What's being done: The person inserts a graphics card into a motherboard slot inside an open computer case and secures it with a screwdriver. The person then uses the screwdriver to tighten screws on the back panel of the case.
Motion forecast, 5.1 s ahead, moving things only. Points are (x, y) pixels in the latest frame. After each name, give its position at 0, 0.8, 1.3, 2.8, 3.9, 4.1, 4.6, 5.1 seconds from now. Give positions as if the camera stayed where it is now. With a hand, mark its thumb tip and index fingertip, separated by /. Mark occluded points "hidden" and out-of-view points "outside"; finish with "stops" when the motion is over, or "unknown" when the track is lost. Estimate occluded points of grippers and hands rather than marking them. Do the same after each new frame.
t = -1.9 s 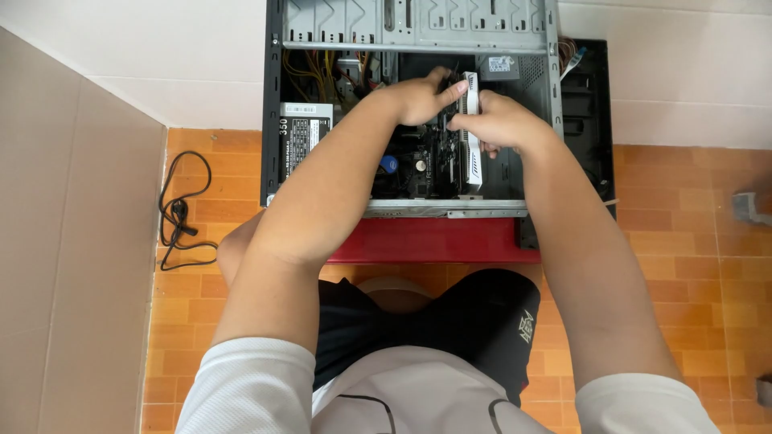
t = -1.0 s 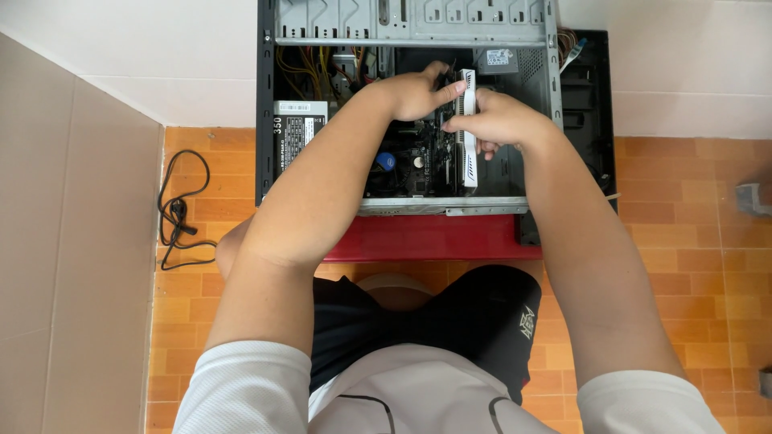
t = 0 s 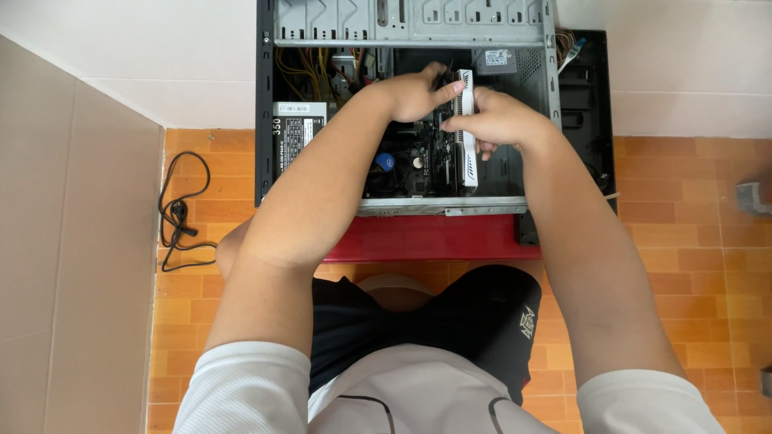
right hand: (444, 126)/(458, 100) (442, 126)/(456, 102) (442, 128)/(456, 106) (441, 134)/(455, 107) (437, 134)/(458, 106) (437, 136)/(459, 111) (437, 136)/(458, 116) (436, 135)/(453, 108)

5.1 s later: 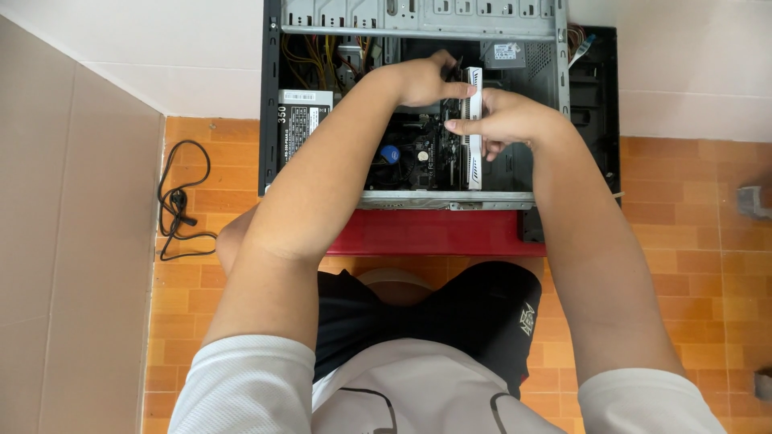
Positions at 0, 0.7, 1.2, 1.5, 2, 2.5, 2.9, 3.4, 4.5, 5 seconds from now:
white graphics card: (473, 129) (470, 131) (470, 131) (470, 131) (471, 132) (475, 148) stops
left hand: (473, 90)/(452, 61) (472, 98)/(454, 63) (471, 94)/(453, 57) (472, 97)/(454, 61) (471, 98)/(454, 66) (483, 110)/(439, 95) (482, 121)/(442, 105) (482, 122)/(448, 117) (483, 122)/(444, 106) (481, 121)/(453, 87)
right hand: (446, 128)/(463, 101) (445, 135)/(463, 114) (443, 129)/(467, 111) (445, 131)/(469, 107) (446, 135)/(474, 103) (453, 137)/(481, 142) (452, 146)/(481, 153) (451, 147)/(482, 151) (448, 144)/(476, 153) (451, 143)/(471, 151)

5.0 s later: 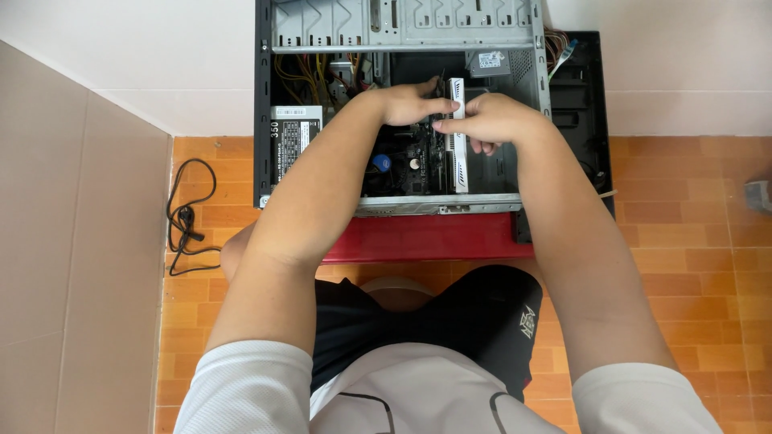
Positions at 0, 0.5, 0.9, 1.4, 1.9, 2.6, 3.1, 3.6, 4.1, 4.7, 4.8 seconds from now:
black-handled screwdriver: hidden hidden hidden hidden hidden hidden hidden outside outside (301, 7) outside
left hand: (459, 104)/(435, 78) (456, 108)/(435, 78) (458, 110)/(435, 79) (448, 111)/(425, 68) (441, 207)/(449, 192) (438, 209)/(446, 198) (440, 207)/(444, 195) (438, 200)/(439, 198) (442, 194)/(436, 198) (446, 196)/(443, 195) (445, 198)/(443, 196)
right hand: (433, 128)/(454, 136) (431, 135)/(445, 141) (432, 137)/(443, 139) (428, 138)/(443, 141) (425, 130)/(451, 134) (427, 127)/(453, 137) (428, 102)/(471, 112) (349, 29)/(338, 22) (323, 8)/outside (311, 19)/outside (309, 7)/outside

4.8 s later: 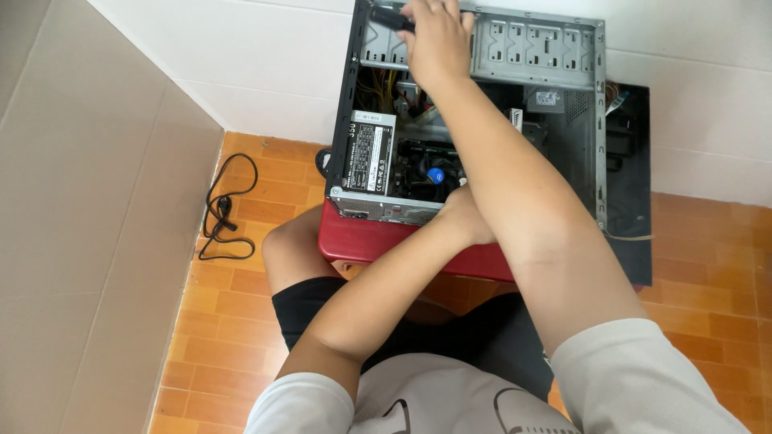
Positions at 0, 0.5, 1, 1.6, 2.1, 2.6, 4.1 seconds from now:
black-handled screwdriver: (401, 22) (535, 75) (709, 218) (645, 271) (624, 266) (658, 266) (639, 271)
left hand: (495, 223)/(493, 221) (498, 232)/(505, 225) (514, 240)/(515, 236) (515, 252)/(514, 235) stops
right hand: (398, 33)/(402, 18) (529, 90)/(523, 72) (683, 205)/(683, 216) (616, 272)/(626, 267) (606, 271)/(613, 271) (625, 258)/(623, 256) (626, 282)/(629, 286)

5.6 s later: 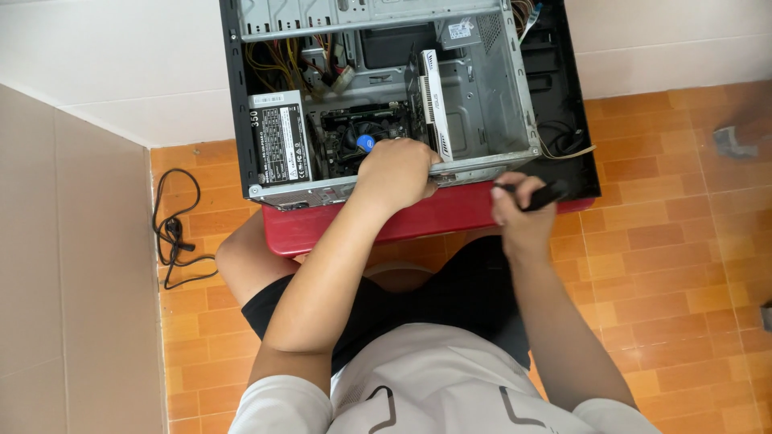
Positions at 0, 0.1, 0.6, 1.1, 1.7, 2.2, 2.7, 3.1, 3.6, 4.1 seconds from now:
black-handled screwdriver: (539, 198) (516, 200) (486, 206) (482, 204) (480, 202) (479, 207) (478, 205) (477, 201) (479, 205) (505, 198)
right hand: (496, 191)/(522, 208) (476, 188)/(500, 209) (446, 180)/(469, 215) (444, 177)/(465, 211) (440, 181)/(465, 211) (441, 180)/(464, 212) (441, 181)/(462, 212) (441, 182)/(460, 208) (444, 184)/(462, 212) (524, 210)/(500, 187)

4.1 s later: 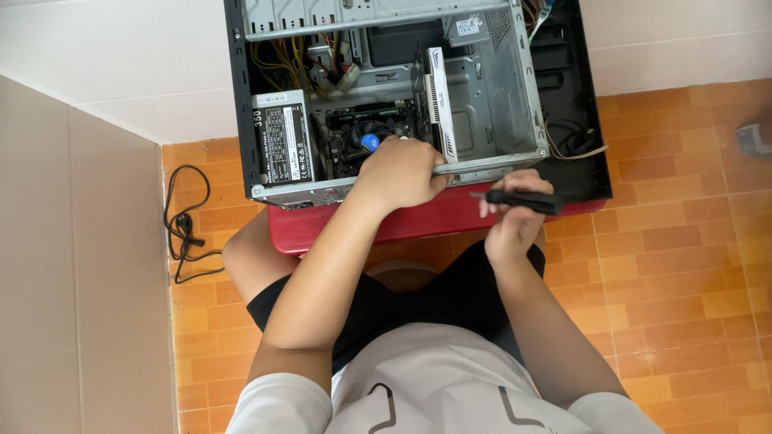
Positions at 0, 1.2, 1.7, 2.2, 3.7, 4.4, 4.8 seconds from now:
black-handled screwdriver: (514, 199) (485, 179) (474, 170) (465, 169) (465, 175) stops
left hand: (444, 178)/(439, 179) (443, 187)/(436, 181) (443, 189)/(435, 182) (446, 188)/(430, 184) (434, 192)/(423, 179) stops
right hand: (534, 211)/(510, 187) (485, 180)/(478, 173) (449, 163)/(461, 159) (474, 166)/(451, 169) (477, 173)/(460, 172) (489, 170)/(458, 177) (469, 183)/(474, 171)

